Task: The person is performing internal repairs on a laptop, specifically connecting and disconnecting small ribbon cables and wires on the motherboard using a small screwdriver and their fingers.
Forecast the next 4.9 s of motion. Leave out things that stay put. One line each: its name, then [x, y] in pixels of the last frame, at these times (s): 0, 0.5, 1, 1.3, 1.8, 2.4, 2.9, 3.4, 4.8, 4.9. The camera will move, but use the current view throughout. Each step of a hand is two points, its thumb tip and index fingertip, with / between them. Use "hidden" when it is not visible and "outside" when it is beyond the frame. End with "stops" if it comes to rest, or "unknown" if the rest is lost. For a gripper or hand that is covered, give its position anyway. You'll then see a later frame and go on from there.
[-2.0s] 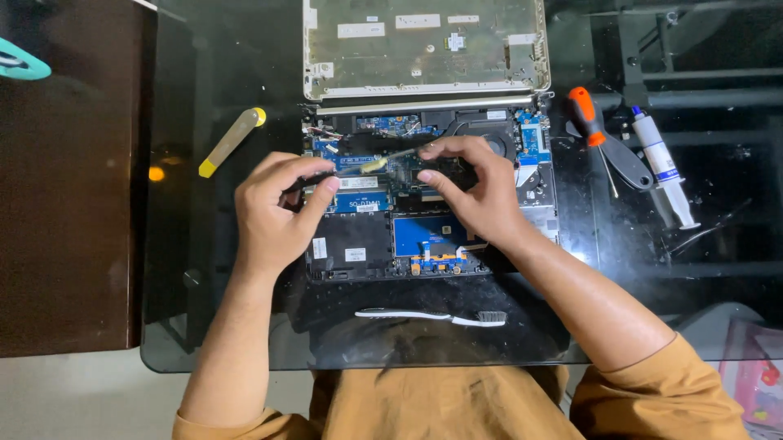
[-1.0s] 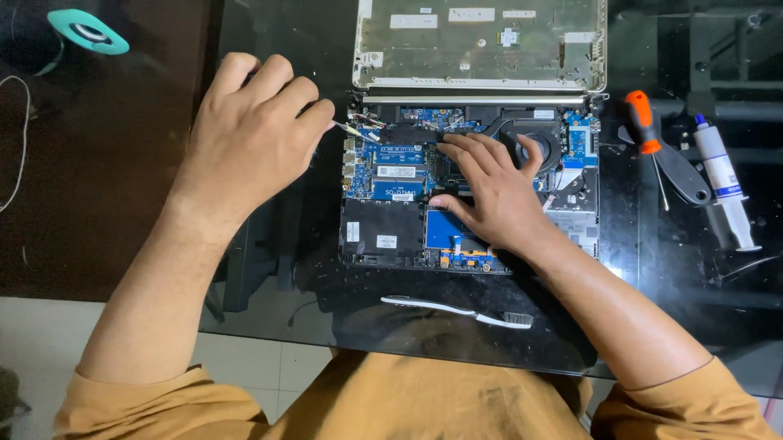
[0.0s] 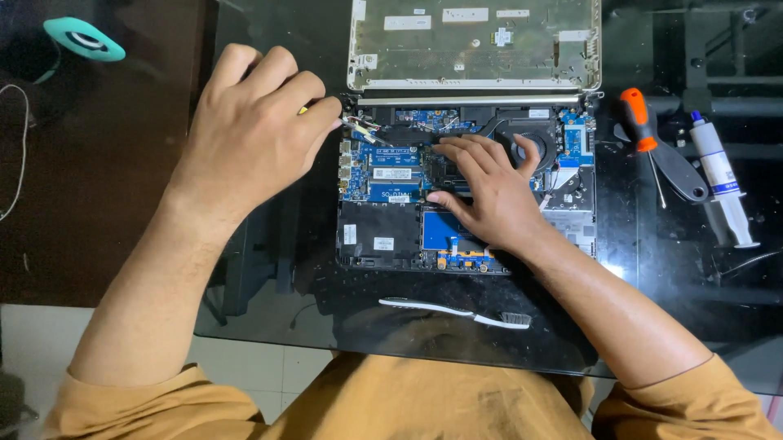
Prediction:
small screwdriver with yellow tape: [355, 126] [394, 154] [395, 162] [394, 166] [375, 156] [344, 129] [351, 128] [354, 126] [362, 127] [362, 128]
left hand: [335, 104]/[325, 103] [361, 132]/[354, 149] [368, 147]/[352, 149] [368, 157]/[353, 157] [345, 148]/[332, 147] [304, 102]/[314, 104] [314, 98]/[321, 104] [317, 94]/[321, 103] [334, 96]/[322, 103] [337, 85]/[318, 106]
right hand: [428, 195]/[439, 150] [443, 175]/[448, 166] [452, 174]/[453, 174] [454, 176]/[455, 172] [442, 187]/[454, 158] [428, 195]/[437, 150] stops

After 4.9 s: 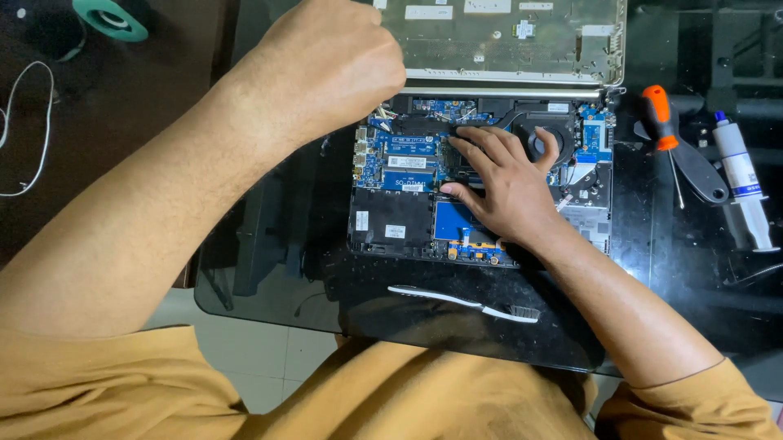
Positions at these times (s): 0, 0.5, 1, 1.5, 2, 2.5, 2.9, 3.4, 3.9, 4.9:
left hand: [358, 66]/[338, 87] [353, 61]/[347, 71] [347, 71]/[347, 85] [356, 83]/[333, 90] [385, 107]/[343, 85] [358, 83]/[381, 79] [346, 72]/[329, 90] [336, 76]/[326, 88] [346, 62]/[318, 88] [340, 75]/[329, 93]
right hand: [442, 185]/[453, 140] [442, 186]/[453, 140] [442, 187]/[453, 140] [441, 185]/[453, 141] [443, 181]/[461, 136] [455, 168]/[468, 137] [487, 148]/[485, 134] [493, 147]/[488, 132] [492, 146]/[489, 132] [484, 146]/[487, 131]

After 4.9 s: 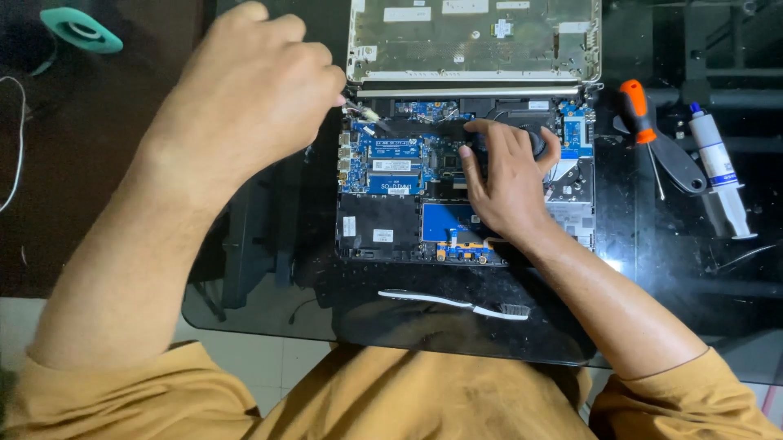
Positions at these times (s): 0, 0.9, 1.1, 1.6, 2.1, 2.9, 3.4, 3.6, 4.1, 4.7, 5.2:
small screwdriver with yellow tape: [363, 111] [418, 157] [420, 159] [421, 163] [426, 163] [429, 162] [419, 132] [420, 130] [419, 141] [409, 149] [409, 151]
left hand: [319, 84]/[308, 102] [407, 164]/[400, 160] [410, 166]/[403, 161] [414, 174]/[404, 165] [416, 173]/[417, 163] [413, 172]/[418, 163] [390, 148]/[385, 140] [391, 145]/[387, 139] [383, 149]/[381, 143] [373, 153]/[372, 149] [375, 155]/[374, 149]
right hand: [467, 148]/[470, 132] [449, 164]/[449, 145] [448, 160]/[450, 146] [449, 158]/[447, 142] [446, 160]/[445, 149] [451, 161]/[453, 158] [488, 141]/[497, 137] [495, 130]/[498, 125] [485, 135]/[499, 131] [472, 152]/[509, 128] [474, 154]/[506, 128]

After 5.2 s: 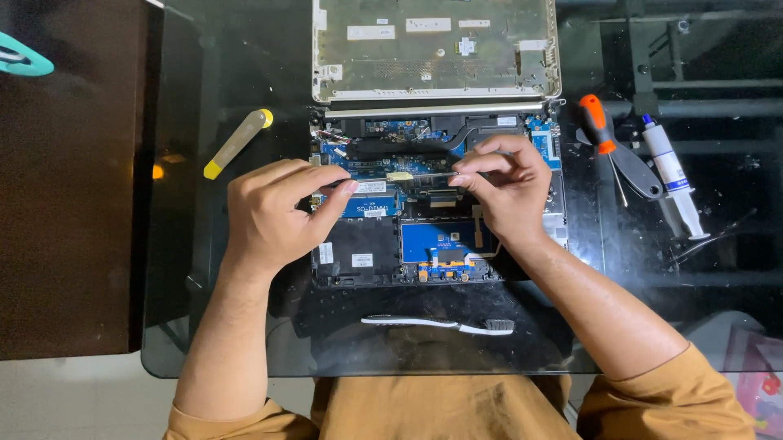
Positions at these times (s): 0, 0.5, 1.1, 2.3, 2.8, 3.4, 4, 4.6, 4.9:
small screwdriver with yellow tape: [388, 177] [390, 178] [392, 177] [278, 138] [254, 169] [273, 156] [305, 130] [309, 124] [310, 124]
thin multicolored wire cable with connector: [332, 137] [332, 137] [332, 137] [332, 137] [332, 137] [341, 114] [344, 112] stops
left hand: [354, 186]/[352, 178] [357, 185]/[356, 176] [354, 182]/[357, 182] [240, 132]/[222, 132] [217, 176]/[211, 180] [241, 153]/[227, 150] [273, 97]/[257, 114] [283, 94]/[266, 102] [287, 97]/[269, 100]
right hand: [451, 175]/[481, 148] [449, 176]/[472, 144] [452, 176]/[482, 138] [413, 206]/[418, 160] [346, 157]/[350, 107] [343, 133]/[342, 111] stops

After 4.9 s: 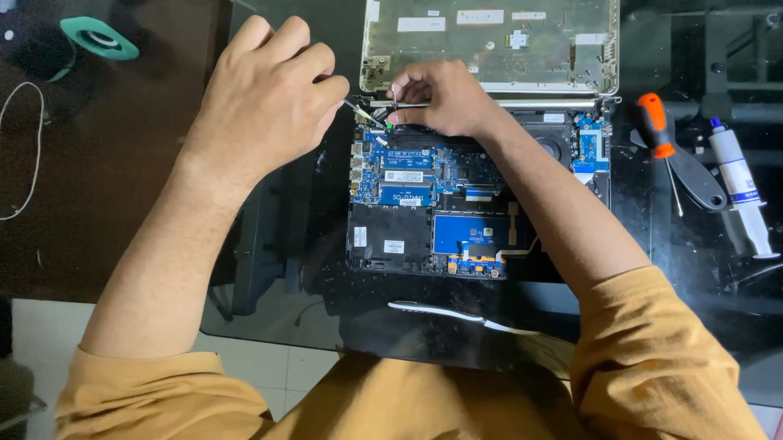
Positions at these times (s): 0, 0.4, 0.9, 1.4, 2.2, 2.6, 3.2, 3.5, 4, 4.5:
small screwdriver with yellow tape: [358, 110] [362, 110] [369, 112] [373, 119] [369, 110] [377, 122] [373, 116] [375, 114] stops
left hand: [339, 83]/[323, 86] [332, 81]/[341, 79] [350, 76]/[326, 75] [338, 87]/[342, 87] [339, 64]/[328, 73] [381, 98]/[325, 82] [347, 74]/[330, 81] [361, 59]/[351, 70] [364, 62]/[344, 80] [366, 71]/[350, 76]

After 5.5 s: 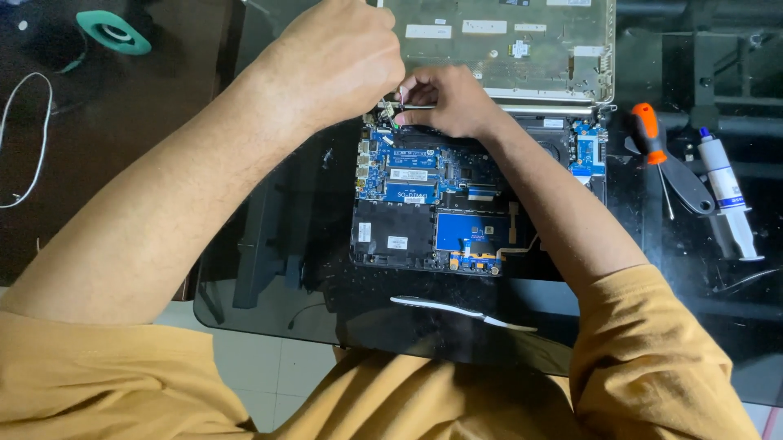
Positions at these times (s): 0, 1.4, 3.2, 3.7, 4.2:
small screwdriver with yellow tape: [388, 110] [445, 222] [446, 230] [443, 228] [439, 228]
left hand: [370, 67]/[344, 78] [415, 230]/[417, 219] [313, 253]/[311, 252] unknown
right hand: [396, 124]/[397, 101] [497, 224]/[495, 206] [506, 229]/[507, 227] stops

